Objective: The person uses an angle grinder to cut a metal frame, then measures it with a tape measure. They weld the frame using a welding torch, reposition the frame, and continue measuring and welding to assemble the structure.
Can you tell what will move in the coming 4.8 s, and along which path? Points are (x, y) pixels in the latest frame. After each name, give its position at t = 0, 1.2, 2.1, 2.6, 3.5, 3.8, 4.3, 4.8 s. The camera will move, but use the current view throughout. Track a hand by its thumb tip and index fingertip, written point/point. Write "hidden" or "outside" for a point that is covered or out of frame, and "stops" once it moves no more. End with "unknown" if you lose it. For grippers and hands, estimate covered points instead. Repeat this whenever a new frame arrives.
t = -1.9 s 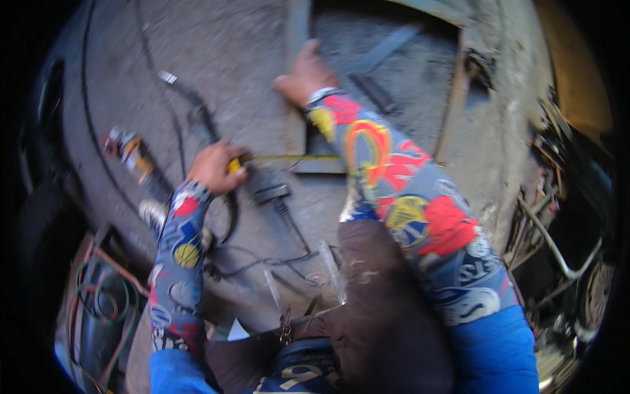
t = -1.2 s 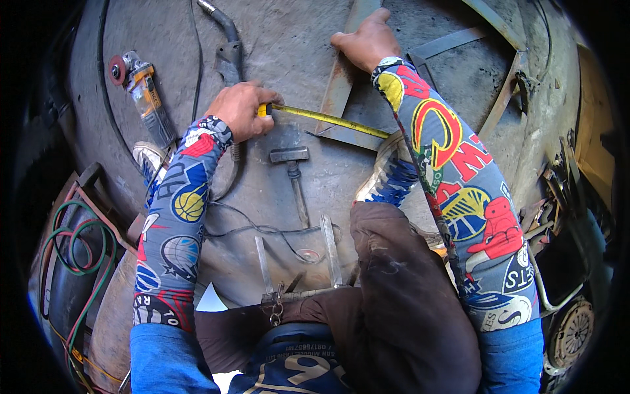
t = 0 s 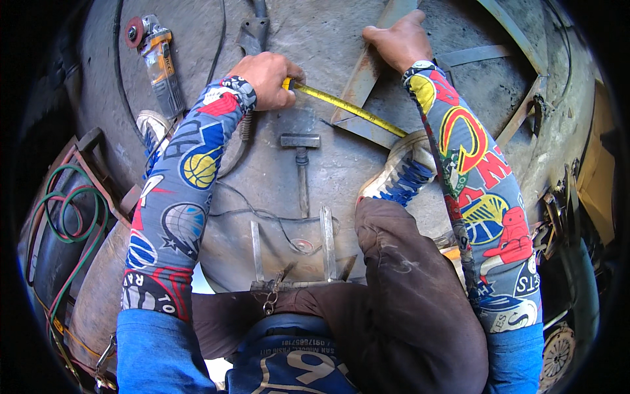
yellow tape measure: (287, 84) (286, 88) (286, 91) (288, 89) (307, 150) (348, 140) (331, 132) (297, 189)
square metal frame: (443, 71) (443, 74) (442, 71) (440, 72) (446, 75) (459, 63) (461, 70) (451, 69)
left hand: (284, 95)/(294, 76) (281, 97)/(292, 77) (282, 98)/(297, 76) (283, 96)/(297, 74) (312, 158)/(316, 123) (371, 146)/(360, 108) (347, 140)/(343, 108) (305, 190)/(293, 175)

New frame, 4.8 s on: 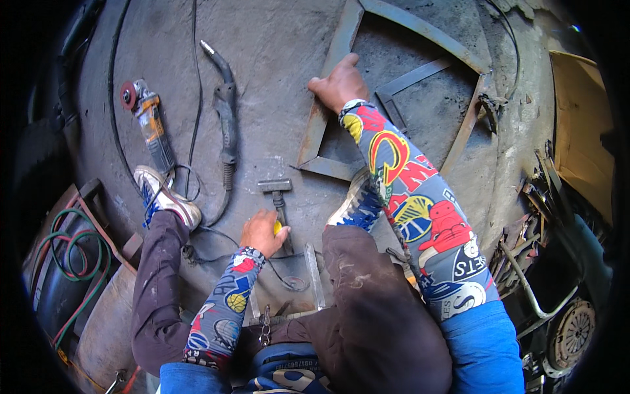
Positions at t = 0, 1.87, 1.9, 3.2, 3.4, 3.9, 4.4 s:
black welding torch: (225, 106) (274, 247) (274, 243) stops
left hand: (285, 228)/(274, 217) (275, 262)/(262, 237) (275, 260)/(263, 235) unknown

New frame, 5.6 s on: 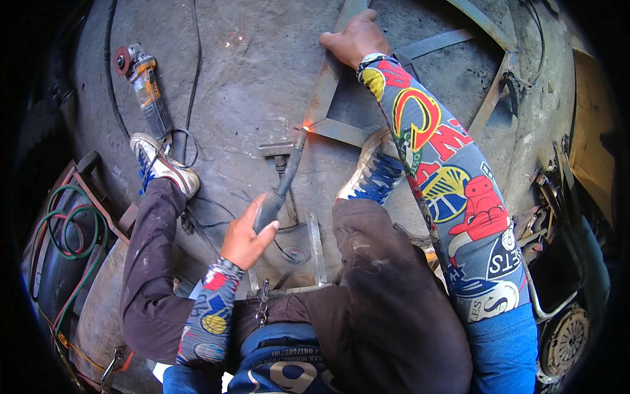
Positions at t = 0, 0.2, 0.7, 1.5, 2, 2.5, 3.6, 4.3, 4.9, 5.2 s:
yellow tape measure: hidden (257, 217) (257, 217) (257, 217) (257, 217) (257, 217) (257, 217) (257, 217) (264, 212) (324, 201)
black welding torch: (270, 208) (288, 209) (286, 214) (275, 222) (282, 215) (281, 215) (233, 144) (243, 96) stops
left hand: (279, 223)/(267, 191) (290, 227)/(270, 192) (295, 225)/(280, 191) (281, 232)/(272, 204) (287, 225)/(276, 200) (287, 225)/(274, 205) (246, 155)/(240, 156) (258, 192)/(248, 197) (280, 207)/(260, 202) (347, 209)/(317, 172)
right hand: (325, 38)/(371, 16) (324, 37)/(370, 18) (324, 37)/(374, 16) (322, 193)/(335, 187) (307, 241)/(301, 196) (306, 244)/(294, 193) (316, 246)/(304, 220) (324, 236)/(314, 225) (324, 207)/(315, 193) (333, 180)/(323, 163)

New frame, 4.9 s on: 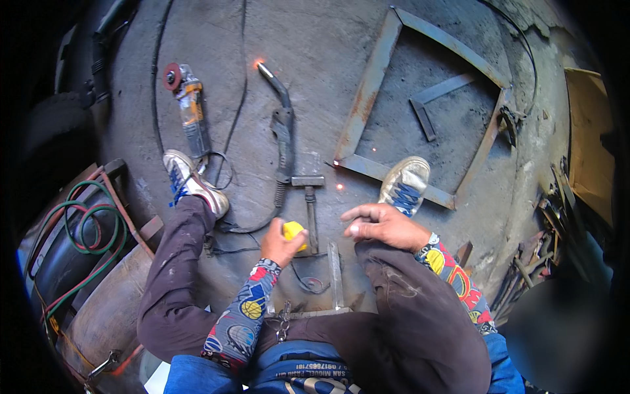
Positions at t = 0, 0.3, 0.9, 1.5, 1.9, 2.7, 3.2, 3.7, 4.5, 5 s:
yellow tape measure: (294, 234) (359, 217) (373, 231) (293, 210) (292, 200) stops
left hand: (305, 234)/(286, 229) (372, 230)/(347, 199) (379, 249)/(368, 193) (304, 213)/(278, 195) (187, 271)/(193, 244) outside outside/(154, 385) (149, 383)/(148, 364) (134, 360)/(141, 326) (225, 292)/(216, 266)
right hand: (351, 229)/(342, 218) (361, 204)/(352, 191) (365, 228)/(360, 210) (418, 251)/(416, 243) (393, 285)/(397, 272) (419, 325)/(416, 305) (444, 350)/(456, 325) (466, 376)/(481, 365) outside/(374, 363) outside/(440, 373)

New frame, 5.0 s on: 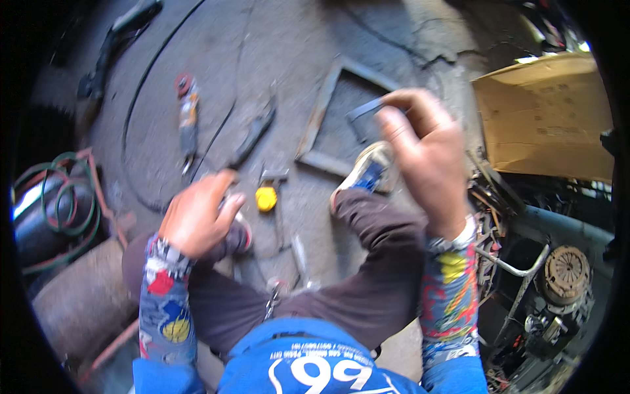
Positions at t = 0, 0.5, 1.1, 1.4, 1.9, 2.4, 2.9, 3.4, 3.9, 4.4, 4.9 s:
yellow tape measure: (266, 199) (266, 199) (266, 199) (266, 199) (266, 199) (266, 199) (266, 199) (266, 199) (266, 199) (270, 167) (317, 181)
small steel hammer: (277, 189) (277, 189) (277, 189) (277, 189) (277, 189) (276, 188) (291, 169) (283, 175) (299, 217) stops
left hand: (237, 200)/(230, 183) (224, 226)/(214, 205) (204, 232)/(203, 221) (284, 206)/(281, 207) (274, 215)/(268, 212) (284, 215)/(279, 215) (296, 183)/(288, 191) (290, 184)/(285, 195) (272, 218)/(265, 221) (278, 170)/(272, 161) (323, 193)/(333, 152)
right hand: (382, 114)/(385, 109) (250, 173)/(264, 146) (357, 119)/(356, 114) (362, 109)/(361, 114) (308, 121)/(322, 122) (306, 118)/(322, 120) (307, 117)/(322, 119) (307, 119)/(319, 121) (325, 126)/(332, 129) (298, 164)/(291, 172) (321, 178)/(323, 167)

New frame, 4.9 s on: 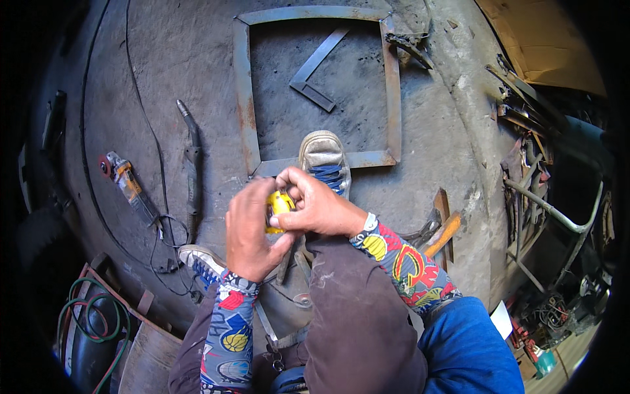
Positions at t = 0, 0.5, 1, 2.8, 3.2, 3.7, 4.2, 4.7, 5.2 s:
yellow tape measure: (280, 209) (236, 227) (198, 153) (229, 171) stops
left hand: (288, 231)/(269, 178) (244, 239)/(251, 207) (214, 156)/(209, 150) (226, 174)/(223, 170) stops
right hand: (272, 220)/(277, 190) (374, 154)/(376, 161) (413, 132)/(414, 140) (408, 151)/(412, 158) stops

